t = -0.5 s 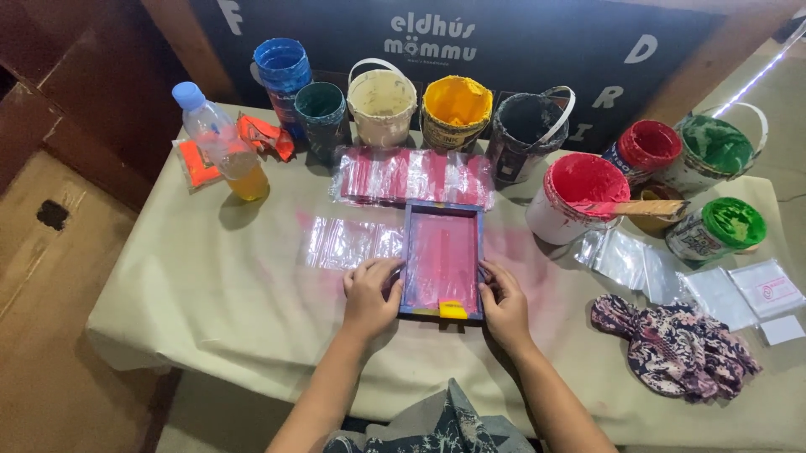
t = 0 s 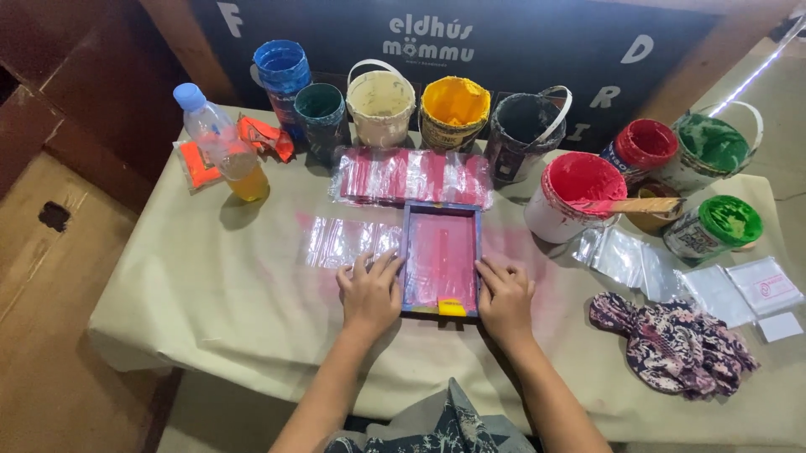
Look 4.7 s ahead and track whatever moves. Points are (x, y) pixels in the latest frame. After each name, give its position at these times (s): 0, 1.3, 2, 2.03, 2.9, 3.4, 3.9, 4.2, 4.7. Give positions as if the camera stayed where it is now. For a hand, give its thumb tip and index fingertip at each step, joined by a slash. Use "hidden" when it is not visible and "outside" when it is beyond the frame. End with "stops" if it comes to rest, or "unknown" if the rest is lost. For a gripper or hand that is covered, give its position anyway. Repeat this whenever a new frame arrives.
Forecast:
wooden stir stick coated in red paint: (631, 205) (631, 205) (631, 205) (631, 205) (631, 205) (631, 205) (621, 207) (609, 205) (607, 182)
left hand: (392, 281)/(402, 262) (383, 280)/(395, 273) (384, 277)/(397, 271) (383, 277)/(396, 270) (382, 283)/(397, 264) (403, 244)/(421, 226) (401, 215)/(417, 206) (403, 225)/(419, 216) (402, 226)/(418, 218)
right hand: (485, 282)/(476, 265) (474, 290)/(478, 263) (473, 289)/(477, 265) (473, 289)/(477, 264) (476, 284)/(479, 259) (681, 232)/(690, 215) (713, 178)/(644, 185) (623, 199)/(645, 176) (627, 163)/(622, 165)

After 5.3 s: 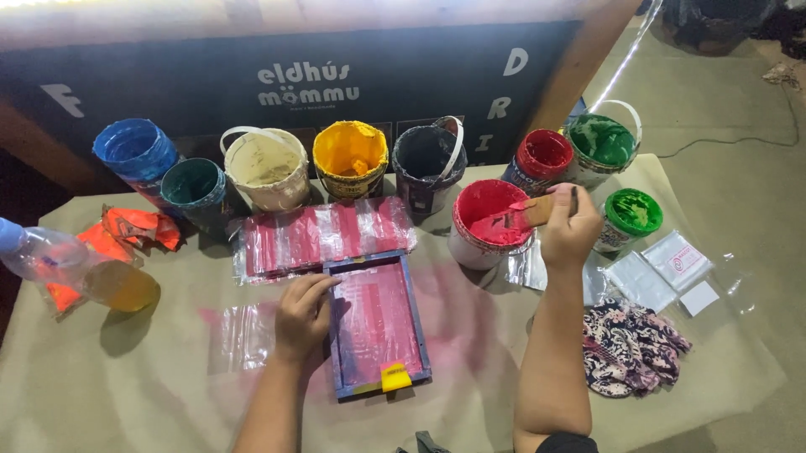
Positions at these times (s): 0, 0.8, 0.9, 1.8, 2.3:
wooden stir stick coated in red paint: (531, 211) (516, 220) (519, 220) (549, 220) (554, 213)
white bucket of red paint: (487, 224) (472, 233) stops
right hand: (563, 186)/(548, 193) (555, 189)/(544, 192) (561, 189)/(548, 192) (638, 204)/(624, 202) (640, 204)/(631, 202)

